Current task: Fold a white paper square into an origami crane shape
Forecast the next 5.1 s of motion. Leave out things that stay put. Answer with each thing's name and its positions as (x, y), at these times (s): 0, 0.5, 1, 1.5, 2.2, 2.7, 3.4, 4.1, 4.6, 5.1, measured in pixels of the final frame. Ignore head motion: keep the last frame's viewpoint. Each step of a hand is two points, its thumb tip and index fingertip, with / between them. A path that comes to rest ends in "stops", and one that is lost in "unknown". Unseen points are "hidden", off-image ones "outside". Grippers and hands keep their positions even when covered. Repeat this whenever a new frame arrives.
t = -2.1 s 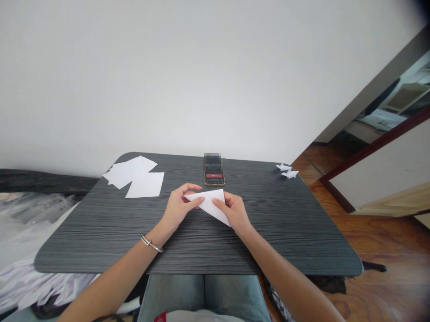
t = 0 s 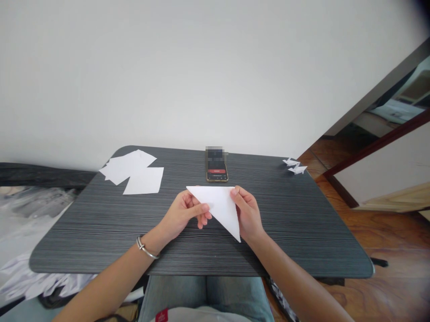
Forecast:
white origami paper: (220, 205) (223, 205) (221, 203) (213, 203) (203, 204) (201, 205) (201, 206) (199, 207) (201, 199) (211, 221)
left hand: (212, 207)/(208, 205) (213, 207)/(209, 209) (214, 205)/(207, 207) (215, 205)/(204, 207) (214, 203)/(206, 205) (212, 202)/(211, 200) (215, 206)/(215, 202) (212, 207)/(209, 204) (211, 202)/(207, 206) (218, 228)/(215, 230)
right hand: (231, 190)/(235, 202) (239, 190)/(236, 204) (236, 192)/(236, 199) (226, 193)/(228, 202) (215, 199)/(218, 207) (217, 198)/(216, 196) (217, 200)/(215, 198) (213, 202)/(216, 204) (213, 200)/(217, 204) (213, 203)/(210, 197)

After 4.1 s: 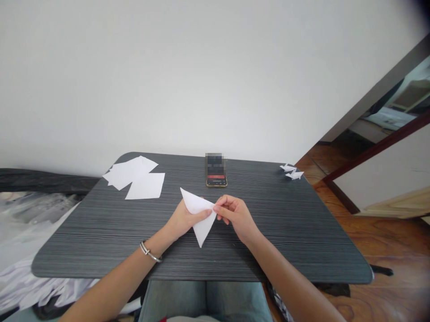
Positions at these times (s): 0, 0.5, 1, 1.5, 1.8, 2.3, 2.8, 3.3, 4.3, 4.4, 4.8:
white origami paper: (200, 212) (202, 204) (212, 226) (212, 227) (211, 226) (211, 225) (211, 226) (211, 227) (211, 225) (211, 225) (208, 214)
left hand: (213, 212)/(210, 210) (211, 207)/(208, 211) (218, 232)/(215, 234) (215, 234)/(205, 234) (213, 233)/(201, 232) (214, 231)/(203, 233) (214, 232)/(201, 233) (213, 233)/(200, 234) (214, 233)/(201, 232) (214, 232)/(202, 233) (215, 216)/(207, 225)
right hand: (213, 207)/(216, 209) (213, 205)/(217, 210) (214, 208)/(211, 202) (215, 206)/(214, 207) (215, 207)/(216, 210) (210, 216)/(212, 211) (210, 214)/(212, 217) (212, 212)/(216, 216) (227, 193)/(225, 209) (225, 194)/(218, 205) (209, 205)/(213, 211)

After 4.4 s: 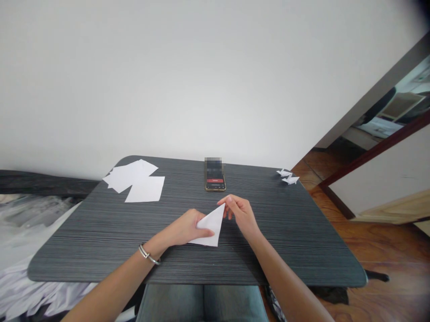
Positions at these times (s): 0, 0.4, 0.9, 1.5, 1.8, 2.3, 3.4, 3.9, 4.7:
white origami paper: (211, 227) (208, 216) (206, 211) (203, 216) (200, 220) (199, 223) (217, 202) (220, 200) (212, 232)
left hand: (213, 234)/(201, 235) (215, 219)/(207, 227) (206, 204)/(198, 214) (202, 199)/(202, 201) (201, 200)/(197, 209) (202, 198)/(197, 207) (207, 202)/(195, 215) (204, 203)/(188, 216) (216, 214)/(204, 224)
right hand: (224, 197)/(218, 208) (209, 208)/(212, 214) (213, 206)/(218, 215) (212, 208)/(219, 216) (208, 212)/(215, 219) (207, 215)/(214, 222) (226, 198)/(231, 209) (230, 196)/(235, 207) (213, 209)/(218, 217)

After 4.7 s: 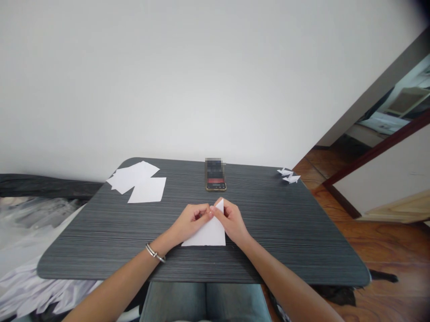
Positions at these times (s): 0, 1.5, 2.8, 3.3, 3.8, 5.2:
white origami paper: (211, 231) (226, 207) (225, 206) (216, 197) (205, 207) (211, 199)
left hand: (215, 213)/(204, 223) (207, 211)/(206, 190) (204, 206)/(209, 204) (201, 200)/(200, 206) (202, 200)/(202, 201) (191, 191)/(195, 181)
right hand: (212, 208)/(218, 216) (246, 187)/(238, 198) (238, 188)/(235, 201) (219, 200)/(217, 193) (214, 206)/(213, 209) (224, 200)/(225, 185)

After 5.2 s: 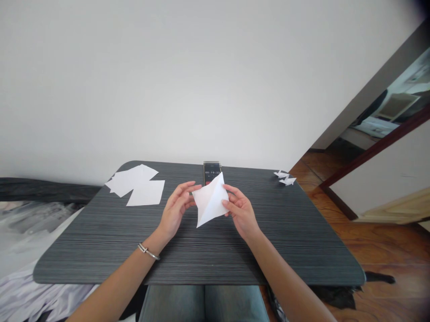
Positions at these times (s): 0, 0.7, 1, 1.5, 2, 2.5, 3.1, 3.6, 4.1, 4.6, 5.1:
left hand: (191, 193)/(195, 183) (197, 199)/(194, 183) (201, 204)/(197, 183) (198, 199)/(200, 186) (199, 200)/(202, 192) (200, 202)/(205, 194) (200, 204)/(203, 195) (195, 196)/(194, 183) (202, 204)/(199, 187) (200, 206)/(195, 210) (197, 203)/(202, 206)
right hand: (223, 201)/(223, 186) (224, 200)/(221, 193) (222, 201)/(222, 191) (226, 201)/(219, 195) (222, 202)/(219, 192) (219, 203)/(219, 191) (218, 206)/(217, 192) (219, 204)/(221, 189) (219, 204)/(218, 200) (225, 201)/(225, 202) (221, 203)/(219, 193)

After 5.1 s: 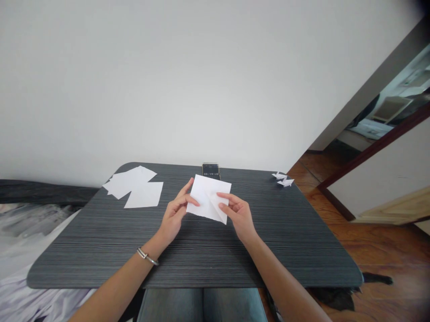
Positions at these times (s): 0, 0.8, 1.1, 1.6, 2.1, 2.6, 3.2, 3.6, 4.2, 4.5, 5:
white origami paper: (209, 198) (203, 201) (201, 204) (203, 208) (206, 213) (203, 216) (206, 228) (207, 233) (209, 225) (214, 222) (209, 217)
left hand: (195, 205)/(200, 208) (199, 204)/(198, 192) (200, 204)/(199, 190) (200, 203)/(203, 198) (204, 207)/(204, 212) (204, 208)/(207, 210) (208, 213)/(205, 218) (210, 216)/(206, 220) (209, 215)/(204, 213) (212, 216)/(205, 219) (206, 211)/(203, 206)
right hand: (219, 205)/(217, 195) (214, 208)/(214, 196) (210, 213)/(209, 201) (209, 212)/(208, 207) (211, 209)/(214, 220) (209, 213)/(208, 215) (210, 216)/(211, 223) (211, 219)/(211, 226) (211, 211)/(213, 218) (212, 211)/(215, 218) (212, 207)/(211, 211)

